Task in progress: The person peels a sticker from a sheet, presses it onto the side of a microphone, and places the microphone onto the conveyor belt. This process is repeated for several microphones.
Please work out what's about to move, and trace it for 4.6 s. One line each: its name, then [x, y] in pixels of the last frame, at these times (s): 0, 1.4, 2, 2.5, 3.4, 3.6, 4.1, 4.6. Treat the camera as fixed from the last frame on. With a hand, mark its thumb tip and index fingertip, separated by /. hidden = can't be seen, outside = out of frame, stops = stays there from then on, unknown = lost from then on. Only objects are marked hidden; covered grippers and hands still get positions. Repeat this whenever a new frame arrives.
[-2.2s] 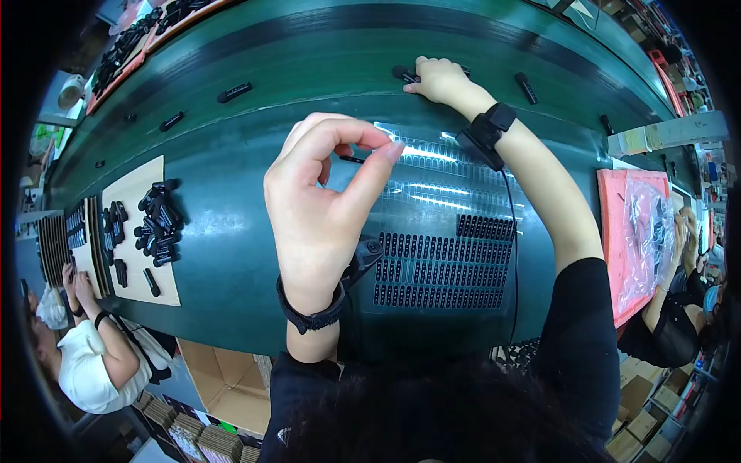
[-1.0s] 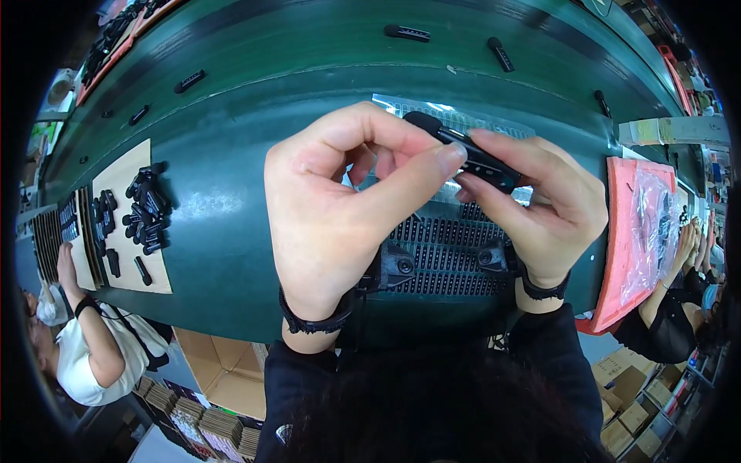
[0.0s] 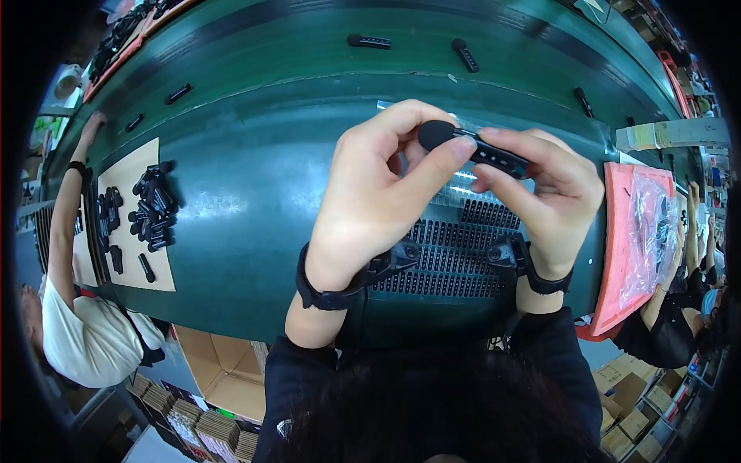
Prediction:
black mini microphone: [472, 148] hidden [389, 40] stops
black mini microphone: [465, 54] [412, 36] [415, 139] [421, 141] [420, 122] [444, 48] [314, 34] [314, 34]
black mini microphone: [584, 102] [584, 102] [584, 102] [584, 102] [584, 102] [530, 77] [475, 59] [457, 124]
black sticker strip: hidden [390, 158] [440, 161] [463, 166] [444, 131] [450, 51] hidden hidden
left hand: [463, 150]/[453, 137] [376, 163]/[350, 77] [408, 165]/[309, 45] [422, 163]/[335, 41] [420, 124]/[409, 102] [403, 104]/[389, 80] [387, 118]/[384, 84] [403, 172]/[361, 123]
right hand: [489, 171]/[488, 130] [412, 59]/[429, 48] [450, 178]/[459, 134] [461, 182]/[473, 137] [466, 133]/[456, 106] [467, 53]/[457, 42] [474, 61]/[482, 60] [475, 138]/[471, 104]

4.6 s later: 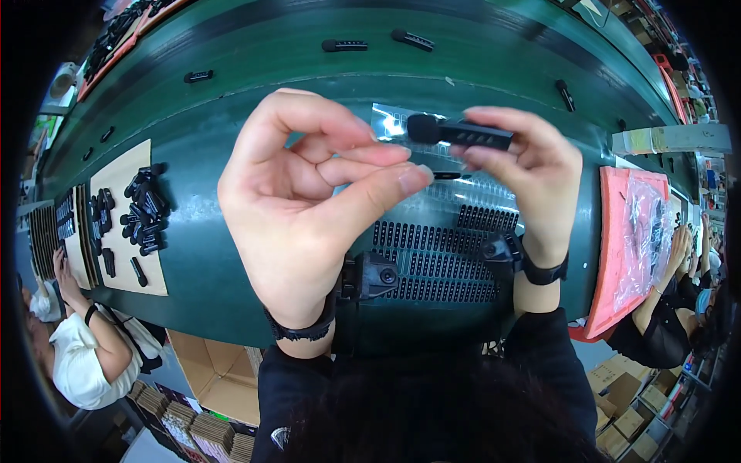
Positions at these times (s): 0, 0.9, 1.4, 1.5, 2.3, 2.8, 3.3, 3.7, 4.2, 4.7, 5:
black mini microphone: [460, 133] [458, 175] [443, 166] [445, 161] [440, 138] [446, 48] [448, 73] stops
black mini microphone: [565, 95] [565, 95] [565, 95] [565, 95] [565, 95] [513, 61] [488, 48] [474, 154] [478, 159] [518, 161] [518, 170]
black sticker strip: [446, 176] [481, 189] [478, 185] [473, 179] [442, 142] hidden hidden hidden hidden hidden hidden
black sticker strip: hidden hidden hidden hidden hidden hidden hidden hidden hidden [497, 117] [452, 58]
left hand: [404, 183]/[361, 131] [449, 181]/[408, 136] [447, 156]/[431, 124] [438, 148]/[431, 119] [428, 140]/[429, 121] [421, 119]/[403, 90] [475, 202]/[476, 183] [465, 209]/[471, 206] [481, 220]/[486, 220] [466, 214]/[449, 117] [456, 200]/[417, 81]
right hand: [475, 145]/[472, 111] [466, 197]/[476, 154] [470, 190]/[479, 152] [475, 186]/[483, 149] [464, 145]/[449, 121] [436, 53]/[439, 42] [477, 57]/[482, 52] [472, 152]/[463, 145] [472, 156]/[464, 148] [499, 171]/[494, 138] [481, 201]/[496, 160]

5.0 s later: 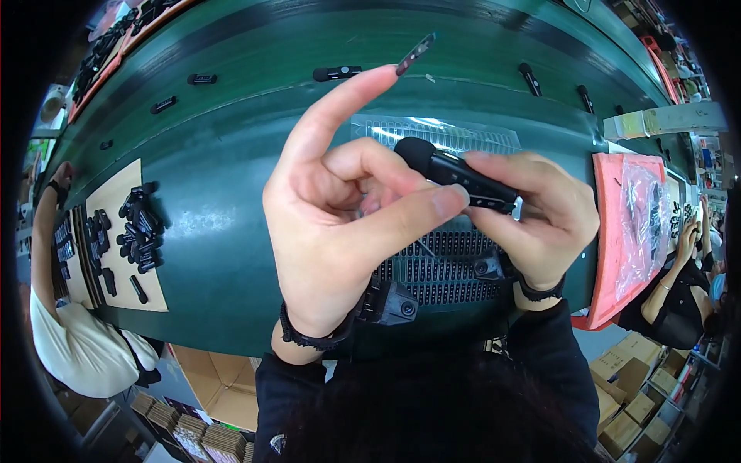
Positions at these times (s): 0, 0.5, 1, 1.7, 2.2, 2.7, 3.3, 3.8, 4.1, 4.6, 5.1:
black mini microphone: [459, 176] [473, 186] [469, 185] [411, 159] [430, 56] [391, 42] stops
black mini microphone: [529, 79] [529, 79] [529, 79] [529, 79] [489, 46] [470, 32] [407, 147] [412, 160] [406, 163] [414, 163] [403, 148]
black sticker strip: [483, 199] [489, 207] [496, 198] [442, 156] hidden hidden hidden hidden hidden hidden hidden
black sticker strip: [416, 53] [446, 74] [416, 50] [395, 52] [327, 89] [378, 153] [452, 169] [462, 174] [463, 171] [484, 160] [454, 140]
left hand: [431, 202]/[384, 82] [441, 201]/[407, 89] [428, 174]/[403, 76] [417, 152]/[382, 69] [319, 128]/[308, 108] [354, 153]/[333, 152] [409, 166]/[396, 170] [412, 164]/[399, 168] [417, 164]/[403, 170] [423, 144]/[405, 137] [427, 133]/[421, 116]
right hand: [462, 201]/[474, 156] [467, 209]/[488, 169] [474, 204]/[486, 161] [462, 153]/[439, 128] [442, 45]/[455, 35] [484, 44]/[471, 35] [454, 172]/[454, 130] [460, 180]/[459, 139] [458, 180]/[457, 141] [471, 175]/[469, 132] [471, 147]/[454, 113]

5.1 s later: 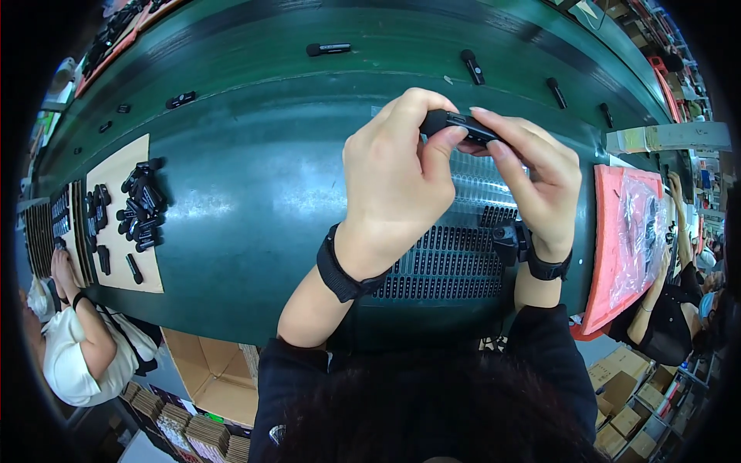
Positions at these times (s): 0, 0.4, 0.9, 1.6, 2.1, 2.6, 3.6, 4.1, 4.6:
black mini microphone: [461, 127] [433, 44] [174, 80] stops
black mini microphone: [472, 66] [472, 66] [441, 55] [449, 127] [462, 145] [462, 154] [423, 91] [269, 49] [269, 49]
black mini microphone: [556, 93] [556, 93] [556, 93] [556, 93] [556, 93] [556, 93] [556, 93] [430, 52] [451, 74]
black sticker strip: [477, 137] [442, 47] hidden hidden hidden hidden hidden hidden hidden
black sticker strip: hidden hidden hidden [469, 157] [478, 168] [484, 175] [439, 94] hidden hidden
black sticker strip: hidden hidden hidden hidden hidden hidden hidden [324, 108] [426, 150]
left hand: [453, 128]/[448, 113] [419, 104]/[399, 83] [401, 115]/[396, 94] [430, 162]/[377, 80] [438, 169]/[383, 89] [450, 174]/[407, 104] [410, 102]/[399, 79] [368, 84]/[350, 50] [403, 153]/[373, 91]
right hand: [492, 145]/[480, 112] [463, 50]/[446, 30] [439, 52]/[446, 35] [466, 158]/[465, 120] [460, 179]/[471, 136] [471, 189]/[480, 143] [465, 91]/[444, 70] [426, 47]/[436, 30] [458, 89]/[462, 61]

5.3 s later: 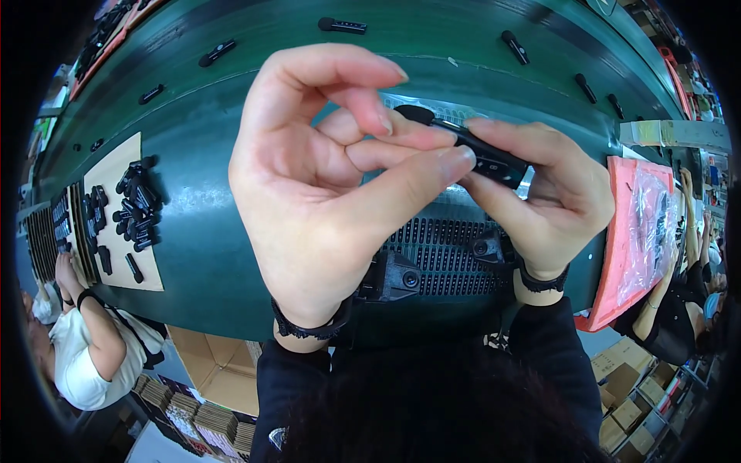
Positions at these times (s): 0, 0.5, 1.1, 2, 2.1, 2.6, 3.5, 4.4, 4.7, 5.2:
black mini microphone: [465, 145] [472, 147] [466, 130] [392, 22] stops
black mini microphone: [515, 47] [515, 47] [515, 47] [434, 24] [435, 26] [485, 124] [501, 135] [512, 178] [512, 183] [493, 170]
black sticker strip: [489, 166] [495, 168] [489, 137] hidden hidden hidden hidden hidden hidden hidden
black sticker strip: hidden hidden hidden hidden hidden hidden [530, 215] [523, 201] [527, 209] [520, 175]
black sticker strip: hidden hidden hidden hidden hidden hidden hidden [429, 18] [443, 18] [514, 77]
left hand: [445, 174]/[388, 64] [448, 169]/[392, 60] [451, 135]/[442, 126] [420, 137]/[409, 91] [425, 146]/[414, 101] [497, 219]/[506, 195] [499, 217]/[492, 114] [477, 183]/[417, 50] [484, 183]/[431, 51] [492, 176]/[486, 85]
right hand: [467, 177]/[484, 129] [474, 175]/[488, 128] [484, 155]/[485, 106] [431, 24]/[436, 14] [439, 22]/[446, 16] [498, 116]/[483, 112] [510, 143]/[498, 117] [497, 222]/[539, 170] [499, 223]/[543, 174] [511, 186]/[524, 149]

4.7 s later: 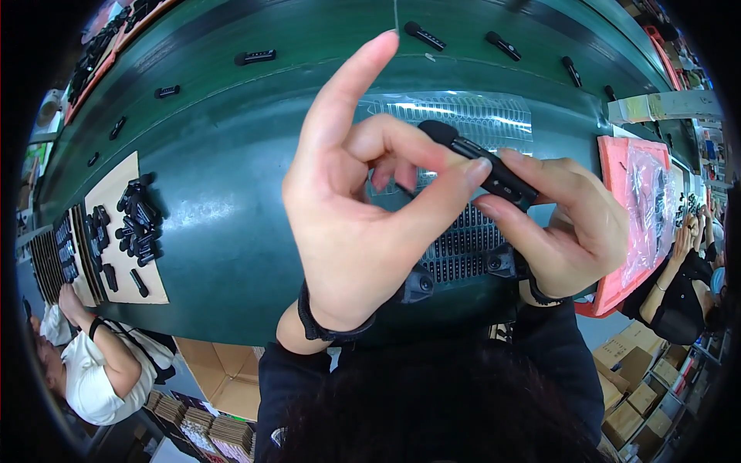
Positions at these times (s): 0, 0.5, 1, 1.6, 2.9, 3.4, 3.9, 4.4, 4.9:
black mini microphone: [478, 163] [449, 162] [404, 35] [228, 28] stops
black mini microphone: [425, 36] [425, 36] [425, 36] [340, 35] [354, 137] [361, 128] [257, 110] [358, 16] [346, 7]
black mini microphone: [502, 45] [502, 45] [502, 45] [502, 45] [502, 45] [502, 45] [502, 45] [502, 45] [250, 27]
black sticker strip: [501, 189] [494, 158] [425, 36] hidden hidden hidden hidden hidden hidden
black sticker strip: [396, 15] [476, 61] [347, 46] [335, 119] [398, 153] [435, 129] [376, 93] hidden hidden
black sticker strip: hidden hidden [319, 102] [269, 145] [273, 183] [282, 154] [288, 134] [294, 119] [306, 119]
left hand: [455, 167]/[390, 47] [464, 160]/[452, 73] [358, 90]/[332, 53] [315, 131]/[298, 124] [346, 153]/[325, 160] [352, 114]/[336, 113] [355, 105]/[339, 90] [288, 91]/[244, 67] [292, 108]/[241, 57]
right hand: [479, 207]/[515, 153] [487, 169]/[496, 131] [447, 29]/[432, 16] [360, 42]/[378, 31] [396, 163]/[404, 118] [419, 147]/[429, 100] [399, 87]/[375, 70] [390, 14]/[397, 6] [308, 43]/[322, 31]

